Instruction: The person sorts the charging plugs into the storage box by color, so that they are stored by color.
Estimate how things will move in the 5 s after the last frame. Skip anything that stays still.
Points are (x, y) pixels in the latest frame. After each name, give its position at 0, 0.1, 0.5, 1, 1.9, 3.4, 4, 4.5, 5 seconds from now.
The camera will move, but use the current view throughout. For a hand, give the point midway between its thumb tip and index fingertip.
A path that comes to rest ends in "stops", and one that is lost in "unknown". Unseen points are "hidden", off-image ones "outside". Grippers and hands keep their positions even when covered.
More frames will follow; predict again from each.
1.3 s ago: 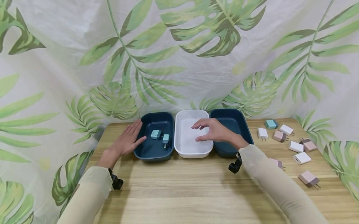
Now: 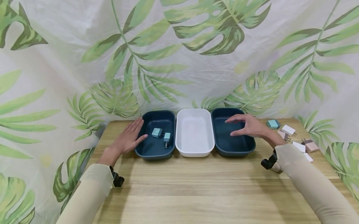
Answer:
right hand: (221, 129) (223, 129) (233, 126) (246, 123) (258, 126) (261, 128) stops

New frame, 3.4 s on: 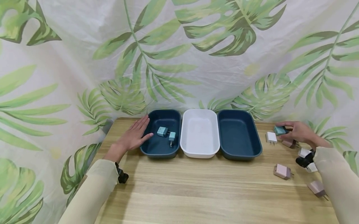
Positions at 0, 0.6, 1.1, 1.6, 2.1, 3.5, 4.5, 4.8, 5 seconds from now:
teal charging plug: (280, 130) (280, 132) (281, 134) (281, 133) (280, 131) (272, 127) (256, 126) (250, 127) (247, 128)
right hand: (269, 131) (269, 133) (267, 134) (269, 133) (268, 131) (260, 127) (245, 125) (239, 126) (237, 127)

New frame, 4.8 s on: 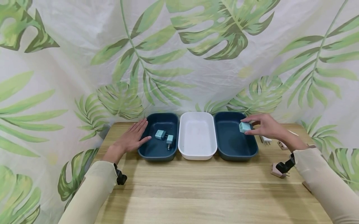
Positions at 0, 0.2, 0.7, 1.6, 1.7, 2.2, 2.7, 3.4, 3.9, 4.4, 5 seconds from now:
teal charging plug: (245, 128) (242, 128) (233, 129) (211, 134) (208, 135) (193, 137) (180, 140) (170, 142) (164, 143) (163, 144) (162, 146)
right hand: (235, 127) (232, 128) (224, 130) (202, 135) (199, 135) (184, 138) (172, 140) (162, 141) (156, 142) stops

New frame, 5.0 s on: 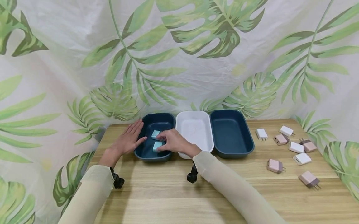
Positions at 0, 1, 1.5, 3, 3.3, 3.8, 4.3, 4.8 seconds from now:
right hand: (150, 144) (160, 140) (173, 138) (222, 143) (232, 143) (246, 145) (254, 152) (261, 161)

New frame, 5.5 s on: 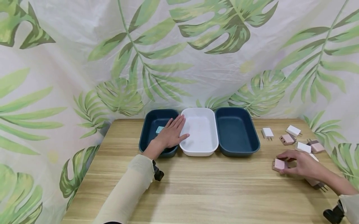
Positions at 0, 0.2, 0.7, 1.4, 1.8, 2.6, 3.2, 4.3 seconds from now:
pink charging plug: (280, 165) (280, 165) (280, 165) (282, 159) (283, 155) (276, 145) (265, 142) (243, 135)
right hand: (270, 164) (270, 164) (270, 165) (273, 160) (274, 155) (266, 147) (255, 143) (234, 136)

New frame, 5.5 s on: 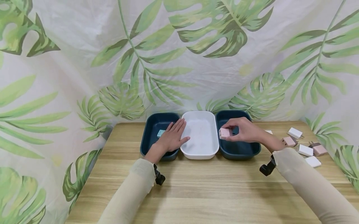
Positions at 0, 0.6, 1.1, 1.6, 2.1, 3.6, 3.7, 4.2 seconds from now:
pink charging plug: (225, 133) (217, 131) (207, 128) (204, 128) (202, 129) (201, 138) stops
right hand: (216, 134) (207, 132) (199, 130) (196, 130) (194, 130) (194, 130) (194, 130) (197, 132)

